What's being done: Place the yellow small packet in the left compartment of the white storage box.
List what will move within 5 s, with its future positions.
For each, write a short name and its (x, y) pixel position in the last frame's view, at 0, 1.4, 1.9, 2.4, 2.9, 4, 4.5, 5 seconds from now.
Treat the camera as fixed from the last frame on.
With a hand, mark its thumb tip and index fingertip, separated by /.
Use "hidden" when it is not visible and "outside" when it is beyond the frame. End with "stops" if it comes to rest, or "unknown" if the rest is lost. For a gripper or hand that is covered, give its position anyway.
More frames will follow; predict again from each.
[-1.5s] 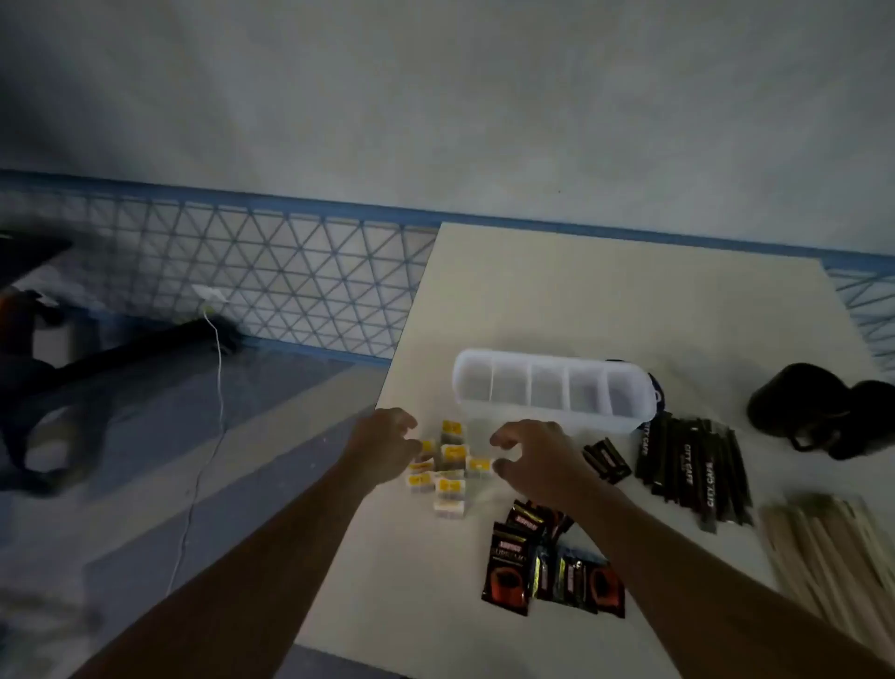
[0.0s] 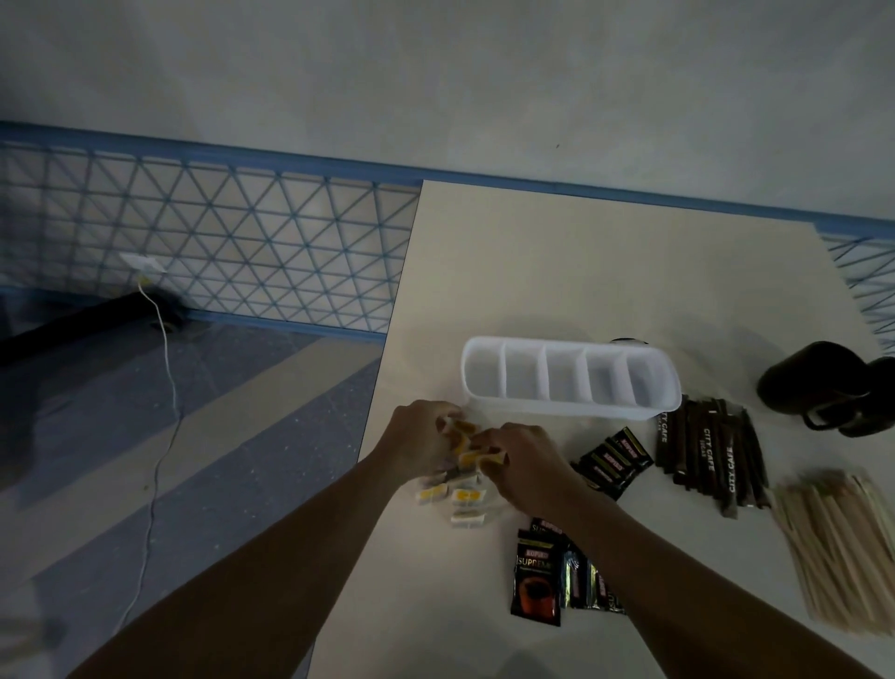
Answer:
yellow small packet: (452, 428) (489, 365) (495, 360) (496, 362) (496, 362) (487, 373) stops
yellow small packets: (482, 458) (538, 353) (518, 358) (519, 362) (520, 356) (520, 369) stops
left hand: (471, 443)/(463, 415) (476, 346)/(481, 351) (481, 353)/(493, 350) (479, 352)/(495, 350) (481, 352)/(494, 346) (453, 388)/(457, 379) (423, 487)/(429, 442) (413, 492)/(434, 444)
right hand: (478, 460)/(471, 440) (535, 344)/(543, 350) (528, 366)/(524, 363) (530, 361)/(522, 362) (535, 361)/(527, 352) (517, 387)/(508, 382) (464, 500)/(464, 464) (473, 484)/(471, 478)

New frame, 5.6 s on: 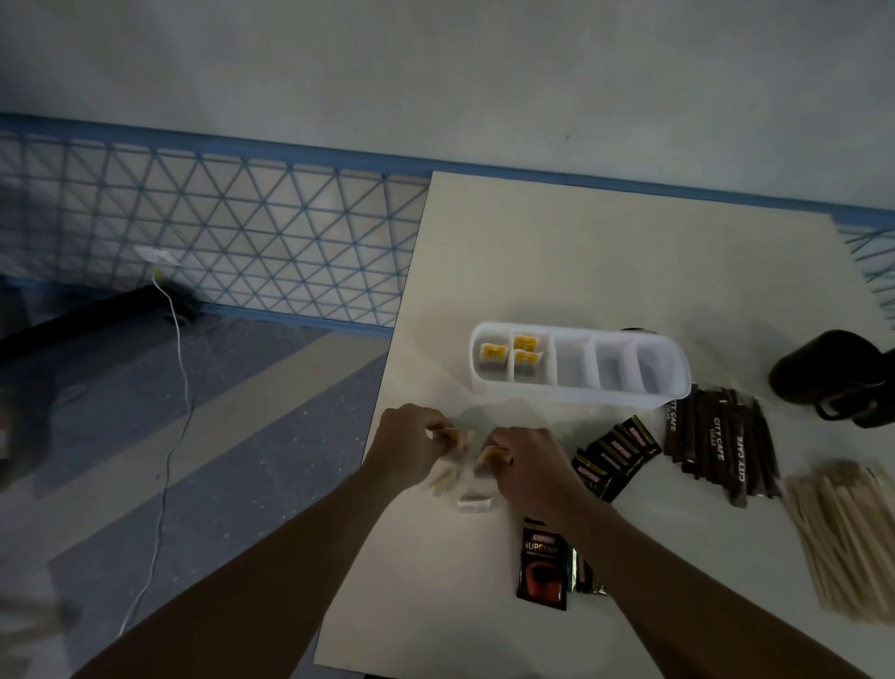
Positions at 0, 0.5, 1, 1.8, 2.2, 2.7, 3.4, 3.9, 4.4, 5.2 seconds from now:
yellow small packets: (450, 437) (473, 346) (496, 353) (500, 357) (500, 354) (499, 352) (499, 352) (500, 352) (500, 344) (494, 349)
yellow small packet: (491, 456) (533, 360) (529, 356) (528, 355) (527, 353) (526, 355) (527, 354) (527, 356) stops
left hand: (456, 439)/(453, 434) (477, 347)/(476, 343) (487, 350)/(498, 346) (491, 350)/(499, 345) (497, 339)/(499, 331) (485, 334)/(487, 327) (485, 329)/(489, 327) (491, 337)/(493, 329) (493, 320)/(495, 317) (471, 386)/(463, 381)
right hand: (493, 462)/(484, 459) (522, 364)/(522, 365) (541, 367)/(533, 363) (538, 355)/(537, 359) (539, 352)/(532, 353) (540, 348)/(539, 353) (539, 346)/(533, 347) (540, 343)/(538, 343) (543, 340)/(537, 335) (515, 417)/(500, 409)

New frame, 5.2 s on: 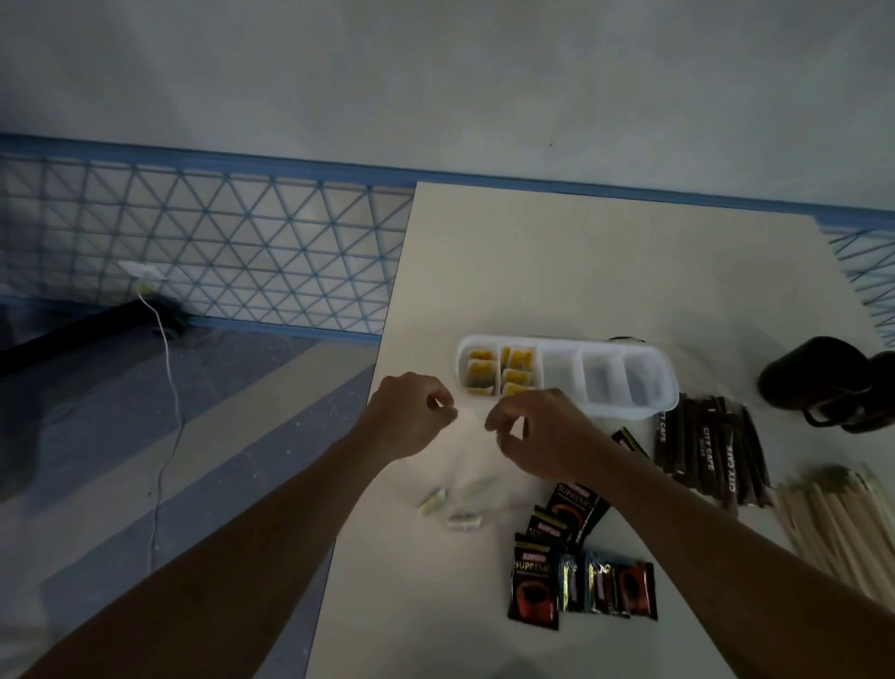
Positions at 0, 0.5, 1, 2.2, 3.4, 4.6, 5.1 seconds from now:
yellow small packet: (432, 501) (435, 483) (437, 464) (484, 377) (484, 369) stops
yellow small packet: (464, 521) (464, 521) (480, 485) (515, 376) (513, 380) (513, 378) (517, 367)
left hand: (456, 406)/(448, 400) (447, 510)/(436, 474) (451, 465)/(432, 466) (490, 368)/(488, 359) (483, 363)/(475, 342) (479, 344)/(467, 337) (484, 336)/(486, 334)
right hand: (501, 437)/(485, 429) (459, 543)/(456, 508) (463, 491)/(471, 484) (518, 383)/(516, 382) (525, 376)/(528, 369) (520, 371)/(515, 373) (529, 360)/(522, 355)

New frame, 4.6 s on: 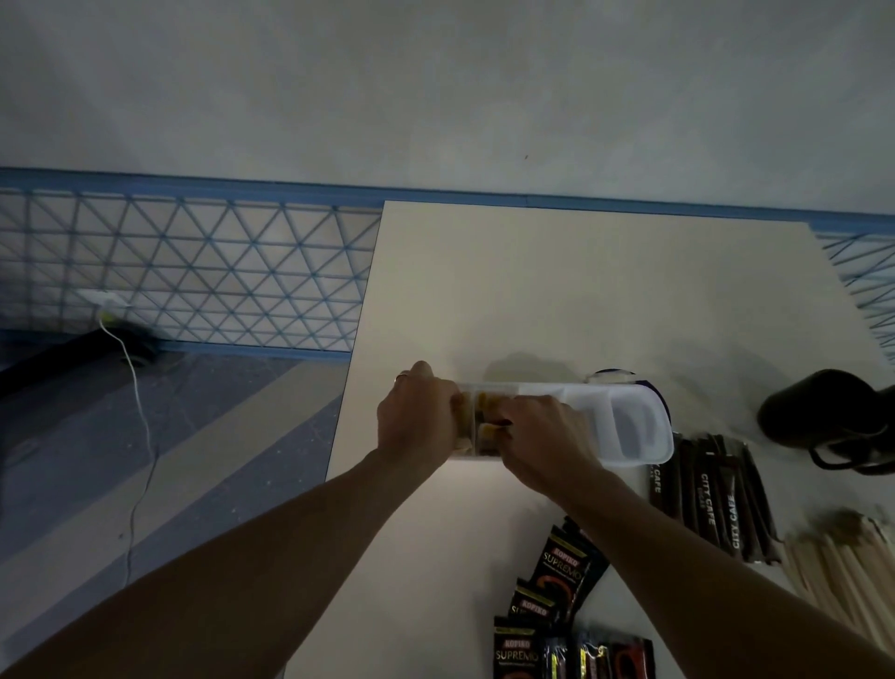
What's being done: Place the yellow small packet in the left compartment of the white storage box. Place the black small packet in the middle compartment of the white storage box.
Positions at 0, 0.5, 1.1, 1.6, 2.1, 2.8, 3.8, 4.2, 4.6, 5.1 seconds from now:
yellow small packet: (461, 413) (460, 415) (455, 431) stops
bunch of black coffee packets: (598, 658) (598, 658) (598, 658) (598, 658) (598, 658) (586, 654) (556, 662) (564, 636) (556, 591) (546, 517)
left hand: (451, 392)/(437, 384) (454, 386)/(457, 383) (442, 397)/(450, 384) (441, 389)/(450, 387) (510, 520)/(512, 519) outside/(492, 606) outside/(542, 659) (530, 656)/(520, 668) (532, 584)/(559, 593) (529, 579)/(544, 544)
right hand: (497, 423)/(491, 423) (506, 412)/(499, 404) (517, 416)/(501, 398) (542, 411)/(527, 395) (596, 541)/(577, 525) outside/(604, 615) outside/(577, 659) (582, 678)/(589, 660) (570, 594)/(556, 543) (549, 533)/(561, 485)

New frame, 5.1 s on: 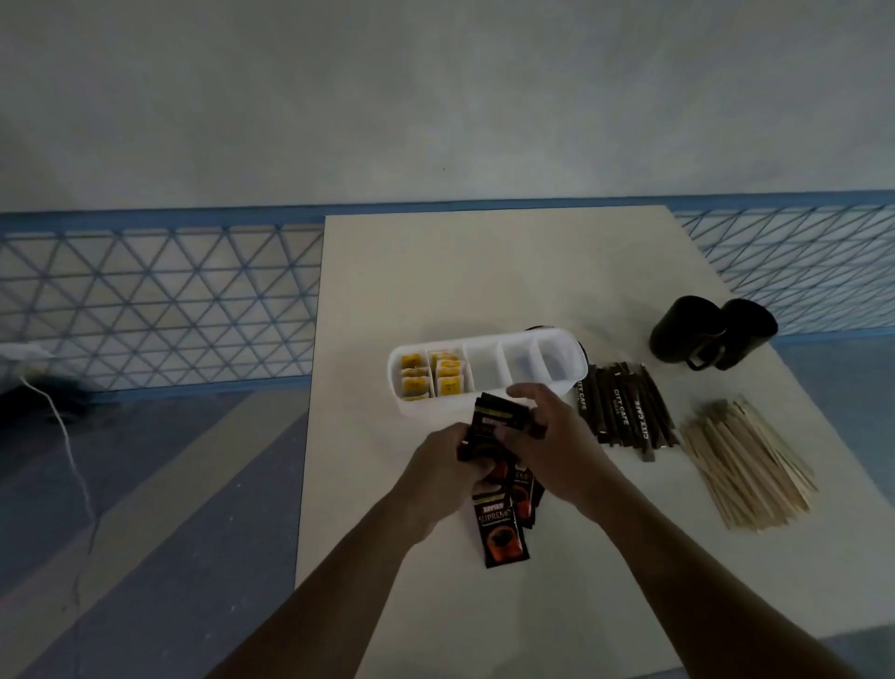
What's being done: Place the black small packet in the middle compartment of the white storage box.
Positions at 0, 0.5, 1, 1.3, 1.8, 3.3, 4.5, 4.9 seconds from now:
bunch of black coffee packets: (498, 428) (495, 375) (491, 366) (483, 376) (481, 379) (478, 392) (478, 384) (479, 379)
left hand: (489, 466)/(497, 441) (489, 380)/(499, 373) (482, 377)/(457, 318) (482, 403)/(450, 331) (484, 402)/(451, 334) (494, 397)/(457, 333) stops
right hand: (499, 427)/(504, 392) (510, 370)/(484, 324) (506, 336)/(491, 329) (494, 354)/(481, 342) (493, 365)/(482, 346) (488, 359)/(476, 355) (484, 373)/(484, 335) (487, 367)/(484, 335)

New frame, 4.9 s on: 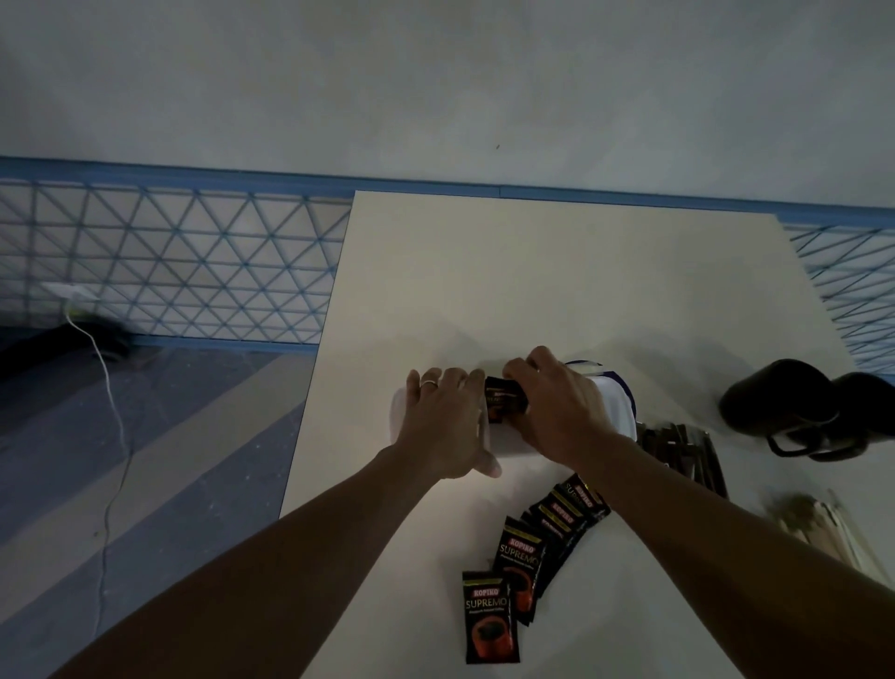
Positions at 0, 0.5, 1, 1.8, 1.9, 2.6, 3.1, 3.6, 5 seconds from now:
bunch of black coffee packets: (505, 399) (508, 391) (508, 375) stops
bunch of black coffee packets: (502, 596) (502, 596) (502, 605) (511, 598) (513, 595) (531, 505) (531, 422) (518, 414) (509, 422)
left hand: (507, 468)/(479, 368) (513, 431)/(505, 391) (495, 641)/(473, 565) (498, 612)/(488, 550) (500, 609)/(489, 540) (529, 532)/(521, 508) (520, 459)/(543, 453) (514, 466)/(474, 371) (493, 427)/(480, 399)
right hand: (509, 415)/(511, 373) (541, 429)/(543, 397) (534, 560)/(553, 514) (540, 566)/(550, 547) (537, 566)/(542, 554) (545, 498)/(539, 483) (539, 457)/(531, 432) (527, 427)/(527, 405) (527, 413)/(543, 377)

